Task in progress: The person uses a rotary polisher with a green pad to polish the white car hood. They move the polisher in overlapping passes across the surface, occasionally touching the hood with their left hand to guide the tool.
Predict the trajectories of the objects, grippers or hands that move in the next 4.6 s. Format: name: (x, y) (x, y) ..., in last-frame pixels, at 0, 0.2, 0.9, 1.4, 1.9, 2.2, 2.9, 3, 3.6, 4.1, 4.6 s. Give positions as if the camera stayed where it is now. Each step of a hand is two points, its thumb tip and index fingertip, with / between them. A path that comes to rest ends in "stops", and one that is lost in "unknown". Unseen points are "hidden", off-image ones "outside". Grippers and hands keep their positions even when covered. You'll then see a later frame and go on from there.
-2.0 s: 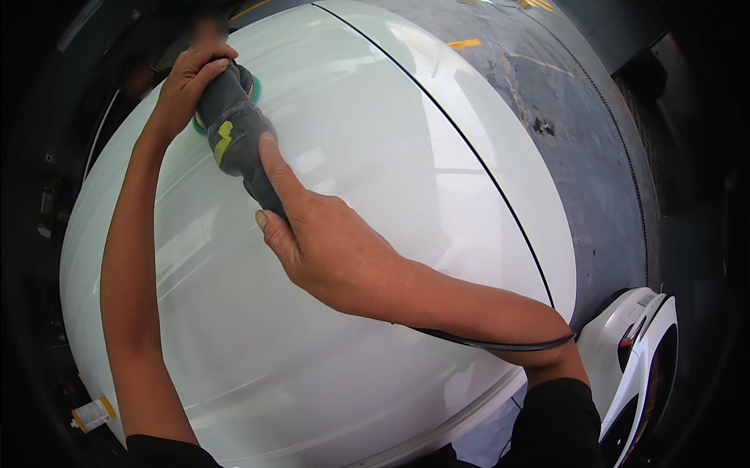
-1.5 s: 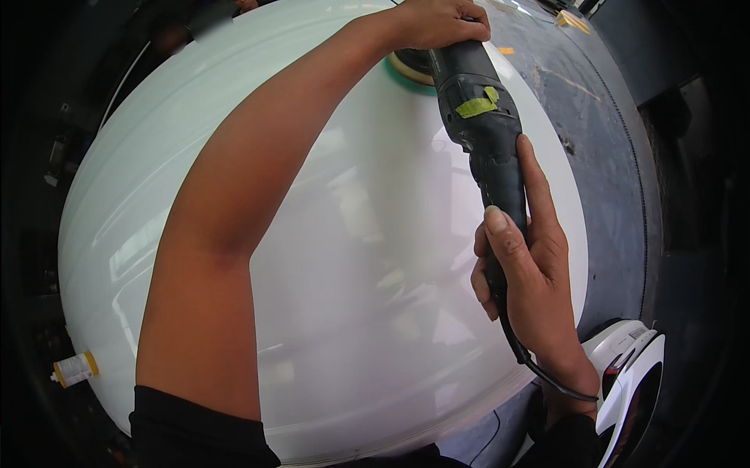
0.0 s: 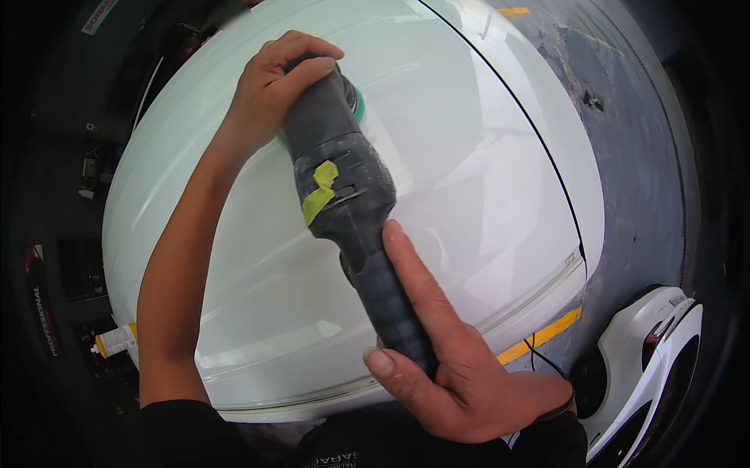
black rotary polisher with green pad: (336, 175) (256, 215) (501, 184) (243, 299) (396, 244) (509, 207) (282, 316) (285, 333) (556, 286) (453, 365) (436, 351)
left hand: (325, 66)/(339, 61) (224, 131)/(240, 113) (513, 109)/(505, 96) (219, 250)/(212, 236) (385, 169)/(380, 149) (528, 121)/(519, 110) (251, 259)/(247, 243) (250, 278)/(249, 261) (596, 218)/(594, 212) (478, 302)/(487, 293) (429, 331)/(427, 300)
right hand: (374, 359)/(394, 235) (303, 380)/(300, 285) (517, 329)/(545, 275) (348, 402)/(333, 345) (454, 381)/(466, 324) (528, 336)/(556, 283) (368, 421)/(362, 368) (373, 432)/(365, 380) (517, 390)/(542, 350) (449, 439)/(470, 394) (428, 407)/(473, 372)

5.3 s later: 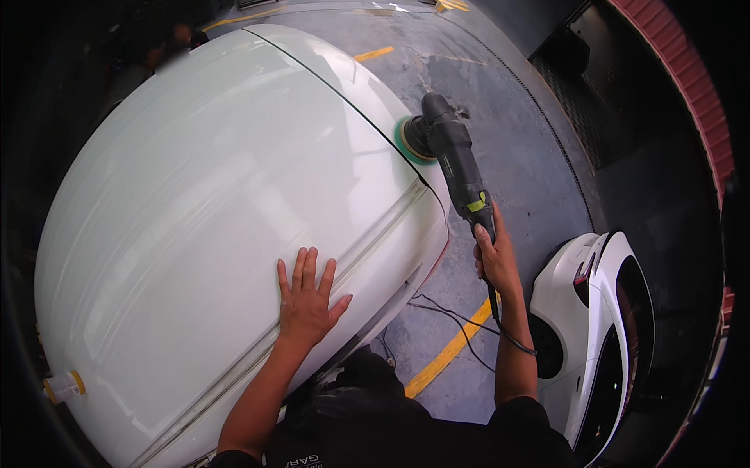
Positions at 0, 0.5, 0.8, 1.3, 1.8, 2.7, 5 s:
black rotary polisher with green pad: (455, 158) (408, 100) (357, 60) (377, 69) (392, 138) (369, 153) outside
left hand: (345, 299)/(330, 262) (353, 301)/(334, 265) (354, 305)/(334, 268) (356, 300)/(337, 265) (360, 298)/(340, 262) (265, 334)/(223, 312) outside
right hand: (476, 226)/(491, 202) (442, 152)/(453, 131) (387, 89)/(398, 73) (410, 103)/(418, 85) (438, 201)/(449, 170) (416, 223)/(429, 187) outside

